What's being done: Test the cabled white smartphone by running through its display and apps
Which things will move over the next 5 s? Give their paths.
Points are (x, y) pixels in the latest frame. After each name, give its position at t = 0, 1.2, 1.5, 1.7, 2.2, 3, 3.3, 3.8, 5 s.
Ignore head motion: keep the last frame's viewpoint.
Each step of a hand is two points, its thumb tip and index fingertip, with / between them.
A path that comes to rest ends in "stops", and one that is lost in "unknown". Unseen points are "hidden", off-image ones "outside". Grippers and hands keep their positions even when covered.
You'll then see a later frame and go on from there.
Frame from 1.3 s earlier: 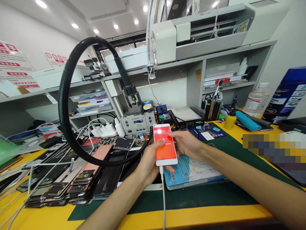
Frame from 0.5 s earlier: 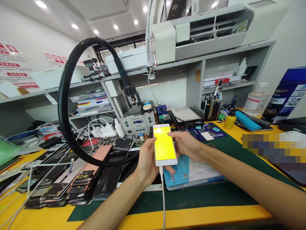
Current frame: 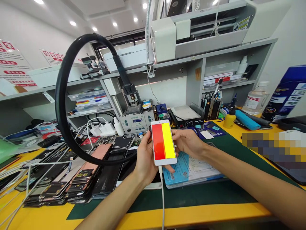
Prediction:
white smartphone with cable: (164, 142) (157, 135) (159, 137) (160, 138) stops
right hand: (171, 136)/(161, 135) (167, 137)/(158, 132) (164, 143)/(156, 132) (162, 145)/(157, 134) (165, 137)/(161, 139) (165, 136)/(159, 136) (164, 138)/(159, 137) (164, 139)/(160, 138) (166, 138)/(168, 143)

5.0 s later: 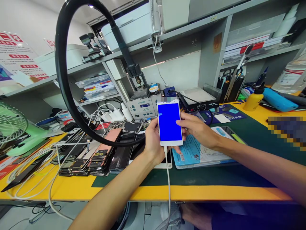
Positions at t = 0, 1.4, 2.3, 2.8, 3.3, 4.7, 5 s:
right hand: (176, 121)/(178, 125) (175, 119)/(171, 123) (176, 121)/(177, 125) stops

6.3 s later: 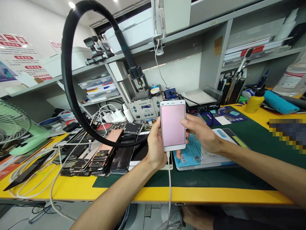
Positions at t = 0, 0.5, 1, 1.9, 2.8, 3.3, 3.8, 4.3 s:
left hand: (161, 118)/(183, 117) (162, 118)/(184, 119) (166, 118)/(182, 121) (166, 117)/(183, 118) (167, 113)/(183, 116) (164, 115)/(181, 116) (165, 117)/(180, 117) (163, 117)/(179, 117)
right hand: (180, 121)/(182, 130) (179, 116)/(178, 126) (180, 115)/(171, 121) (174, 124)/(171, 120) (174, 121)/(171, 116) (180, 124)/(170, 116) (178, 133)/(170, 119) (177, 118)/(171, 119)

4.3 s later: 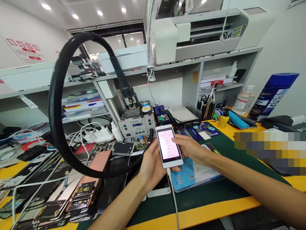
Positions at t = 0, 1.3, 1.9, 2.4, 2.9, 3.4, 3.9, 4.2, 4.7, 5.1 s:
left hand: (159, 140)/(173, 138) (169, 162)/(172, 140) (172, 162)/(173, 141) (168, 161)/(174, 143) (168, 156)/(171, 141) (164, 148)/(173, 140) (164, 149)/(173, 142) (165, 151)/(172, 140) (167, 151)/(172, 141) (167, 153)/(173, 141)
right hand: (171, 139)/(165, 139) (173, 141)/(165, 140) (173, 140)/(165, 140) (173, 138)/(166, 141) (173, 138)/(166, 140) (174, 149)/(166, 142) (171, 149)/(166, 144) (173, 146)/(166, 142) (173, 151)/(166, 143) (172, 152)/(165, 143)

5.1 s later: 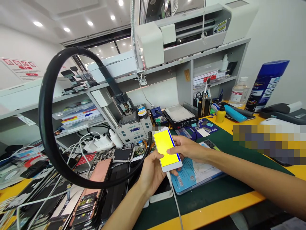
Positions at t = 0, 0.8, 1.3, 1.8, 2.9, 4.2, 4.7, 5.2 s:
left hand: (164, 156)/(170, 143) (165, 154)/(172, 146) (170, 154)/(172, 148) (163, 155)/(169, 144) (171, 156)/(169, 144) (169, 157)/(167, 143) (165, 155)/(169, 144) (172, 157)/(170, 147)
right hand: (169, 155)/(163, 145) (171, 148)/(164, 145) (169, 147)/(164, 146) (168, 152)/(163, 144) (174, 150)/(165, 146) (171, 150)/(163, 144) stops

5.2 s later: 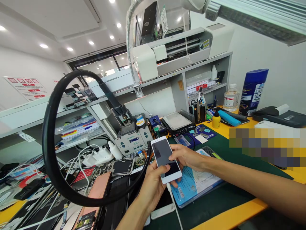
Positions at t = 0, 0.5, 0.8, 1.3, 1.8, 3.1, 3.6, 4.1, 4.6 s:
left hand: (170, 166)/(169, 157) (169, 167)/(168, 154) (165, 166)/(167, 154) (171, 165)/(167, 152) (163, 166)/(166, 152) (161, 162)/(167, 152) (160, 158)/(168, 153) (158, 156)/(166, 151) (156, 156)/(166, 151)
right hand: (169, 160)/(161, 155) (169, 160)/(162, 154) (169, 160)/(162, 155) (168, 159)/(161, 154) (169, 159)/(161, 154) (168, 155)/(161, 154) (166, 154)/(161, 155) (173, 170)/(160, 153) (174, 180)/(158, 151)

